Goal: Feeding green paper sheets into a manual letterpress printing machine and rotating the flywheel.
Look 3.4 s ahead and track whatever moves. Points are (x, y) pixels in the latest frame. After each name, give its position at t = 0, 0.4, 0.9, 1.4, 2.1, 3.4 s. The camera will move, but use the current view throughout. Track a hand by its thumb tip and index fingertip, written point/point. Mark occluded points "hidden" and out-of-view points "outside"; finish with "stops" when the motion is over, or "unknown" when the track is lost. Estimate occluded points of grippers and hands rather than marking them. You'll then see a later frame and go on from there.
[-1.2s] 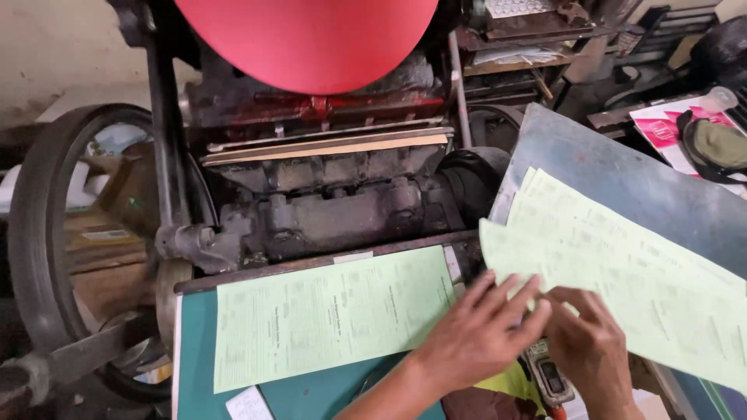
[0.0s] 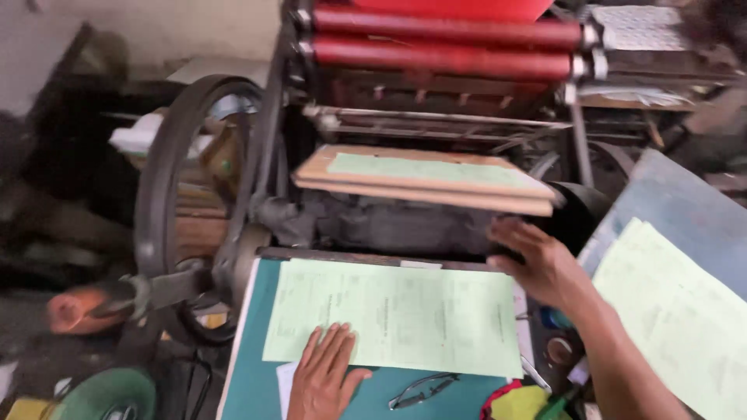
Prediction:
green paper sheet: (432, 171) (426, 199) (418, 236) (410, 276) (401, 317) hidden
green paper sheet: (677, 321) outside (686, 368) (477, 223) hidden (409, 272)
green paper sheet: hidden hidden (713, 333) (713, 333) (713, 333) (459, 213)
left hand: (369, 374)/(351, 337) (428, 350)/(417, 310) (519, 313)/(527, 304) (362, 296)/(371, 281) (311, 336)/(274, 308) (365, 291)/(376, 274)
right hand: (496, 262)/(495, 232) (664, 373)/(675, 347) outside/(671, 406) (568, 258)/(556, 253) (559, 319)/(570, 292) (556, 236)/(542, 231)

